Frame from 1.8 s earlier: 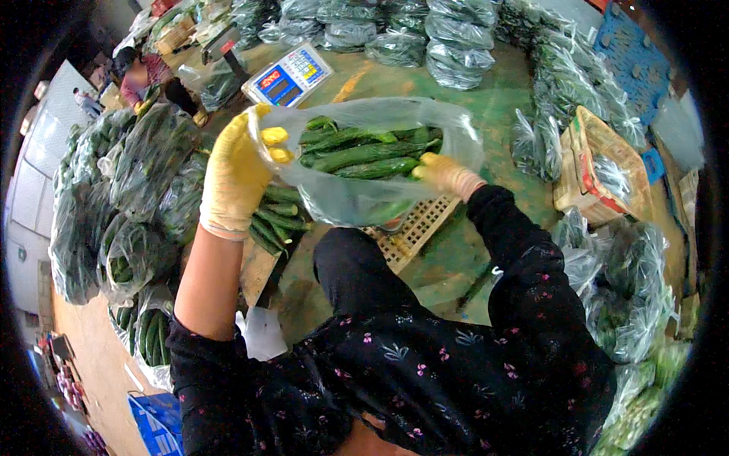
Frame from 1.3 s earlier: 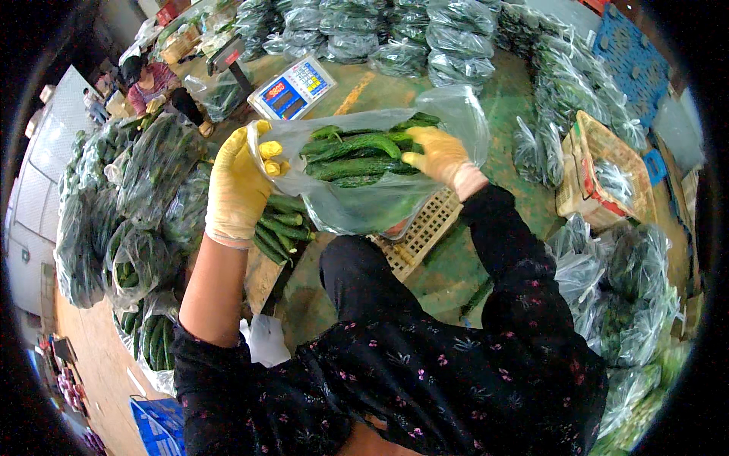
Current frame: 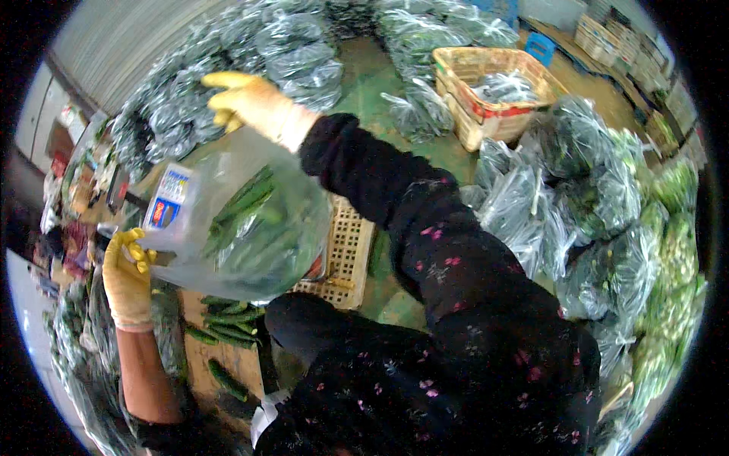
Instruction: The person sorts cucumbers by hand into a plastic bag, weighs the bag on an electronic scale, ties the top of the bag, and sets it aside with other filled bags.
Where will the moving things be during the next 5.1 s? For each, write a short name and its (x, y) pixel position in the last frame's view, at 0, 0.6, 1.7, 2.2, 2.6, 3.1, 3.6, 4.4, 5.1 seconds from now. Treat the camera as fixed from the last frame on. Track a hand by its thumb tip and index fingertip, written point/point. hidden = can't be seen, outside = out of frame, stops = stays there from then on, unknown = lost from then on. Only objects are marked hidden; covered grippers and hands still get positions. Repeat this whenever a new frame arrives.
clear plastic bag of cucumbers: (248, 217) (267, 245) (262, 234) (266, 233) (249, 237) (252, 254) (262, 237) (268, 232) (253, 233)
left hand: (117, 239)/(131, 232) (216, 223)/(218, 208) (219, 243)/(228, 237) (237, 241)/(238, 243) (221, 213)/(233, 202) (246, 216)/(242, 211) (225, 202)/(228, 201) (222, 221)/(223, 220) (239, 226)/(232, 206)
right hand: (215, 106)/(208, 83) (215, 214)/(180, 208) (304, 194)/(307, 191) (315, 212)/(328, 208) (304, 158)/(292, 171) (253, 211)/(246, 207) (263, 215)/(264, 221) (295, 236)/(301, 233) (241, 222)/(225, 217)

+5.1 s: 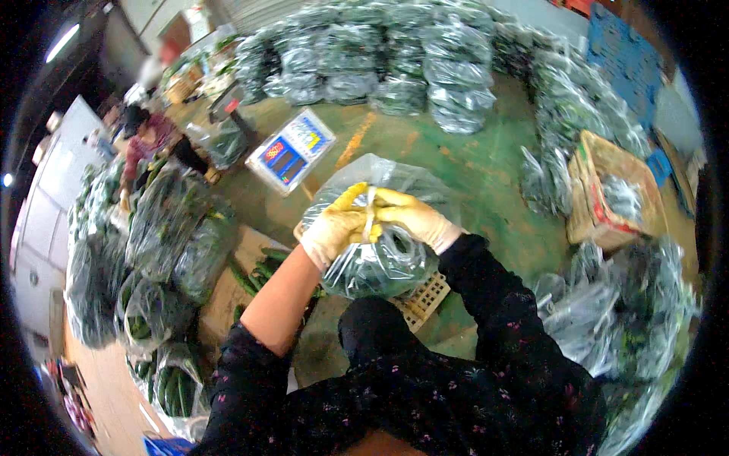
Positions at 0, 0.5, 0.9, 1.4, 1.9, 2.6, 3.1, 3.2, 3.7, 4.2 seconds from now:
clear plastic bag of cucumbers: (379, 228) (386, 231) (386, 231) (383, 228) (383, 227) (370, 231) (365, 234) (367, 233) (384, 232) (405, 219)
left hand: (370, 215)/(367, 188) (346, 199)/(343, 174) (345, 200)/(342, 191) (357, 198)/(352, 192) (350, 203)/(351, 197) (271, 334)/(274, 325) (234, 384)/(240, 377) (227, 380)/(233, 379) (236, 370)/(240, 361) (218, 387)/(222, 376)
right hand: (377, 213)/(358, 197) (383, 230)/(380, 236) (389, 235)/(387, 243) (409, 237)/(411, 247) (423, 256)/(424, 250) (370, 211)/(368, 208) (359, 205)/(359, 200) (364, 202)/(362, 199) (406, 201)/(397, 182) (438, 194)/(425, 173)

